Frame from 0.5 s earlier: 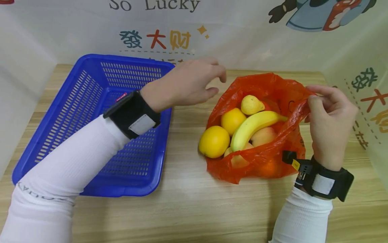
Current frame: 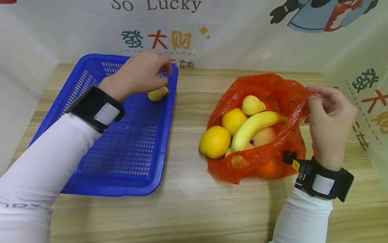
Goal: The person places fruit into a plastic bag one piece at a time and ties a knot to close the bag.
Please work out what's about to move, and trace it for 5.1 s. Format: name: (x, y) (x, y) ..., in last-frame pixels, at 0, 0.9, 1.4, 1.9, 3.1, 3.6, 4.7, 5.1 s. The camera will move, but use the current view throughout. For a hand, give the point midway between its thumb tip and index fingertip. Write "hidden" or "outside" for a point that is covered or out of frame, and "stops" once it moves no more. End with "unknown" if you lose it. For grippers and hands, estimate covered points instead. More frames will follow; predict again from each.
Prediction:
yellow pear: (157, 93) (155, 100) (154, 101) (152, 96) (201, 73) (238, 94) (269, 137) (268, 139)
left hand: (166, 80) (155, 104) (155, 104) (154, 100) (203, 77) (236, 97) (263, 136) (268, 137)

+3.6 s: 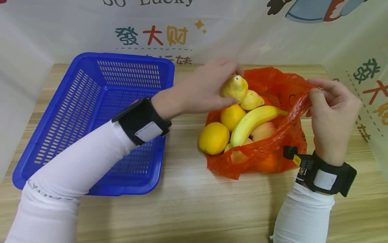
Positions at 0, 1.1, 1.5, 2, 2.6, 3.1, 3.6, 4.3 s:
yellow pear: (235, 89) (268, 133) (267, 135) (266, 137) (265, 140) stops
left hand: (233, 93) (261, 132) (266, 133) (261, 142) (259, 139) (233, 107) (221, 103) (213, 95)

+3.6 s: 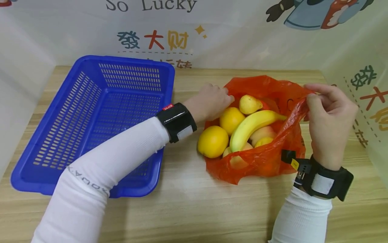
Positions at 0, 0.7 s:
left hand: (221, 106) (213, 98)

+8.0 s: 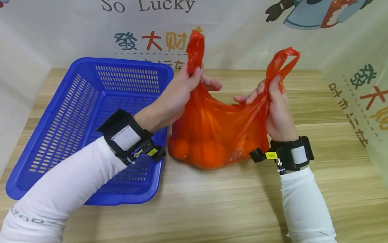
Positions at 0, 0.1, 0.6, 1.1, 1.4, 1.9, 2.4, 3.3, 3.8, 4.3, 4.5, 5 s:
left hand: (198, 72) (191, 68) (201, 92) (205, 83) (208, 86) (220, 81) (221, 83) (221, 82) (222, 85) (217, 80) (217, 78) (208, 78)
right hand: (256, 84) (263, 86) (246, 94) (242, 88) (234, 90) (221, 86) (213, 95) (222, 81) (220, 83) (220, 82) (219, 79) (220, 76)

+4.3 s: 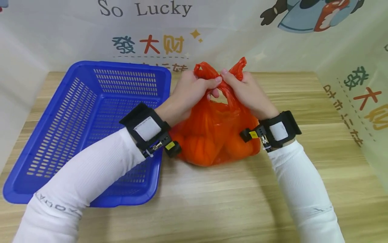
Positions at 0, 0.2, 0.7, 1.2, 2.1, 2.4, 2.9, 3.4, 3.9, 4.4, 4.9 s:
left hand: (214, 82) (213, 80) (205, 80) (216, 83) (214, 94) (211, 95) (212, 98) (206, 91) (213, 93) (211, 89) (208, 90)
right hand: (216, 84) (216, 82) (216, 78) (218, 79) (214, 86) (213, 98) (213, 105) (215, 98) (218, 100) (214, 99) (221, 90)

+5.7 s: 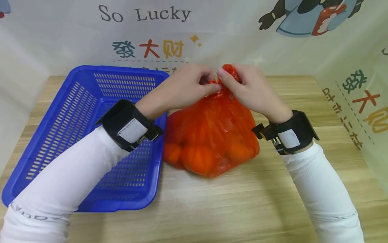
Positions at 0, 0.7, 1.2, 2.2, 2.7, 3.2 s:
left hand: (210, 93) (194, 89) (185, 90) (175, 101) (168, 104) (163, 105)
right hand: (215, 85) (228, 97) (230, 102) (237, 111) (240, 117) (243, 125)

